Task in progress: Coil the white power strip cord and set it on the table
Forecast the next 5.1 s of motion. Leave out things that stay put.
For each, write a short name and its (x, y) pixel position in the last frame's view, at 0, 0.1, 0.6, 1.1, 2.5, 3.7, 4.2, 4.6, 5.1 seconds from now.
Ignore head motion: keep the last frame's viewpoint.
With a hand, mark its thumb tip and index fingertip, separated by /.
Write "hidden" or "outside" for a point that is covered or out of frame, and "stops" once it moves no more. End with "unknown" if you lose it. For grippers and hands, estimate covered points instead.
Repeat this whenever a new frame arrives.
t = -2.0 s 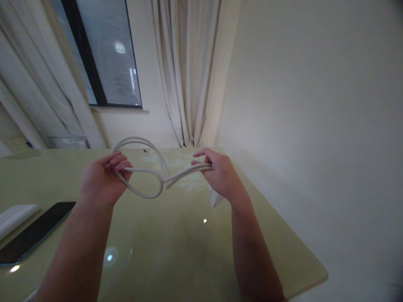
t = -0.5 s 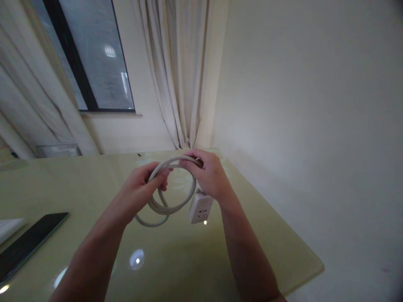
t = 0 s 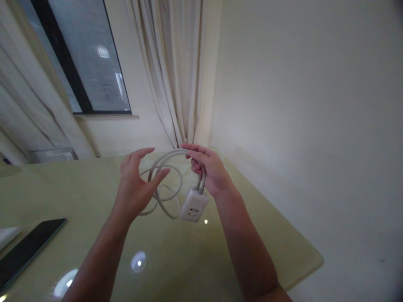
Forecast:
white power strip with cord: (177, 190) (176, 190) (170, 173) (174, 187) (163, 185) (164, 183) (137, 228) (171, 191) (163, 190)
left hand: (167, 169)/(157, 154) (165, 165)/(161, 157) (186, 177)/(185, 168) (113, 150)/(124, 149) (111, 154)/(111, 139) (113, 159)/(116, 164) (133, 168)/(132, 162) (127, 162)/(129, 155) (117, 154)/(131, 147)
right hand: (187, 153)/(182, 146) (189, 151)/(184, 145) (180, 154)/(175, 146) (242, 136)/(244, 124) (211, 137)/(206, 133) (220, 131)/(211, 139) (188, 145)/(180, 158) (189, 148)/(183, 158) (176, 171)/(174, 185)

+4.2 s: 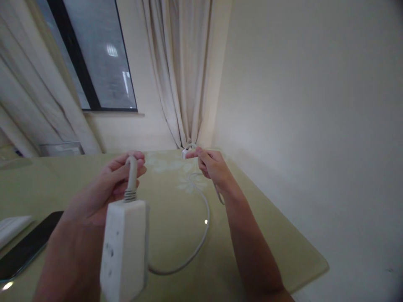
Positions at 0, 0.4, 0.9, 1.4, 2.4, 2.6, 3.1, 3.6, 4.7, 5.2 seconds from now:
white power strip with cord: (145, 222) (177, 188) (170, 186) (181, 201) (183, 211) (187, 198) (189, 184) (187, 189) (190, 241) (186, 233)
left hand: (142, 164)/(141, 158) (137, 158)/(140, 152) (129, 150)/(142, 144) (183, 169)/(189, 173) (180, 176)/(180, 170) (185, 172)/(176, 159) (186, 177)/(181, 182) (187, 209)/(191, 205) (151, 161)/(141, 160) (158, 182)/(145, 182)
right hand: (196, 144)/(186, 157) (196, 147)/(189, 157) (182, 169)/(180, 183) (184, 144)/(171, 167) (183, 147)/(186, 169) (187, 152)/(185, 166) (192, 157)/(185, 167) (184, 165)/(178, 178) (157, 243)/(154, 219) (174, 258)/(182, 245)

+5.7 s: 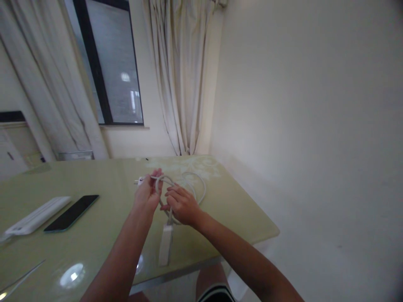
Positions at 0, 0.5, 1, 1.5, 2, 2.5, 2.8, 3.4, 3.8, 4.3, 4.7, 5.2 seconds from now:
white power strip with cord: (170, 206) (177, 198) (180, 202) (173, 193) (180, 186) (175, 191) (173, 193) (167, 196) (163, 197) (167, 202) (173, 208) (168, 210)
left hand: (153, 173)/(155, 169) (121, 170)/(119, 172) (110, 172)/(119, 176) (166, 173)/(166, 167) (178, 189)/(179, 189) (177, 191)/(180, 185) (177, 193)/(179, 187) (177, 192)/(172, 191) (173, 190)/(167, 190) (167, 186)/(166, 190) (166, 191)/(169, 192) (136, 189)/(134, 188)
right hand: (159, 209)/(166, 203) (195, 207)/(204, 205) (225, 174)/(225, 180) unknown

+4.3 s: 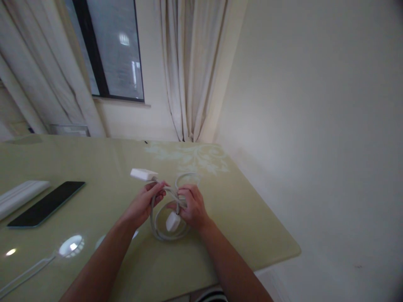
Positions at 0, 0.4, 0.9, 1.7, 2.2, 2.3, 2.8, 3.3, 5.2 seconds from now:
white power strip with cord: (166, 201) (173, 209) (167, 211) (180, 202) (179, 207) (179, 212) (181, 212) (183, 225) (166, 189)
left hand: (167, 182)/(166, 186) (166, 184)/(169, 186) (131, 178)/(127, 178) (135, 170)/(140, 169) (158, 180)/(160, 183) (159, 181)/(161, 183) (163, 184)/(165, 182) (181, 196)/(176, 194) (129, 173)/(129, 170)
right hand: (172, 201)/(173, 194) (170, 204)/(168, 192) (191, 238)/(189, 225) (235, 174)/(229, 183) (195, 176)/(197, 184) (196, 175)/(195, 185) (198, 175)/(195, 178) (189, 182)/(184, 179) unknown

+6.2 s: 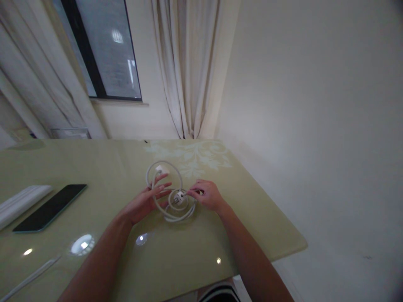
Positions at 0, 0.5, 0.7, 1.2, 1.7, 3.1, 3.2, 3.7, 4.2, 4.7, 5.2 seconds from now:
white power strip with cord: (171, 194) (172, 192) (172, 193) (171, 190) (173, 192) (190, 205) (188, 197) (182, 186) (184, 181) (183, 196) (184, 197)
left hand: (166, 186)/(167, 175) (167, 185)/(171, 179) (166, 182)/(169, 180) (167, 180)/(169, 185) (176, 195)/(176, 197) (185, 214)/(183, 211) (180, 206)/(181, 199) (146, 180)/(152, 180) (118, 170)/(119, 185) (157, 182)/(148, 198) (169, 192)/(159, 199)
right hand: (186, 192)/(187, 194) (189, 190)/(189, 193) (188, 193)/(189, 195) (189, 190)/(194, 180) (195, 183)/(189, 189) (190, 187)/(191, 182) (192, 186)/(192, 181) (209, 171)/(215, 172) (234, 166)/(239, 169) (225, 167)/(229, 169) (223, 168)/(226, 170)

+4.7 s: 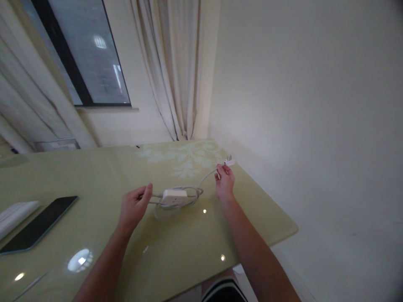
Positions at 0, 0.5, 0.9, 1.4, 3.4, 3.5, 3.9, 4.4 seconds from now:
white power strip with cord: (178, 197) (179, 198) (179, 196) (178, 200) (132, 178) (134, 178) (134, 177) (125, 175)
left hand: (151, 186)/(143, 203) (164, 195)/(155, 203) (165, 193)/(159, 193) (168, 213)/(167, 191) unknown
right hand: (217, 165)/(222, 167) (216, 166)/(219, 167) (212, 167)/(217, 163) (195, 172)/(193, 177) (138, 187)/(137, 176) (145, 186)/(144, 176) (179, 188)/(176, 188) (178, 188)/(173, 186)

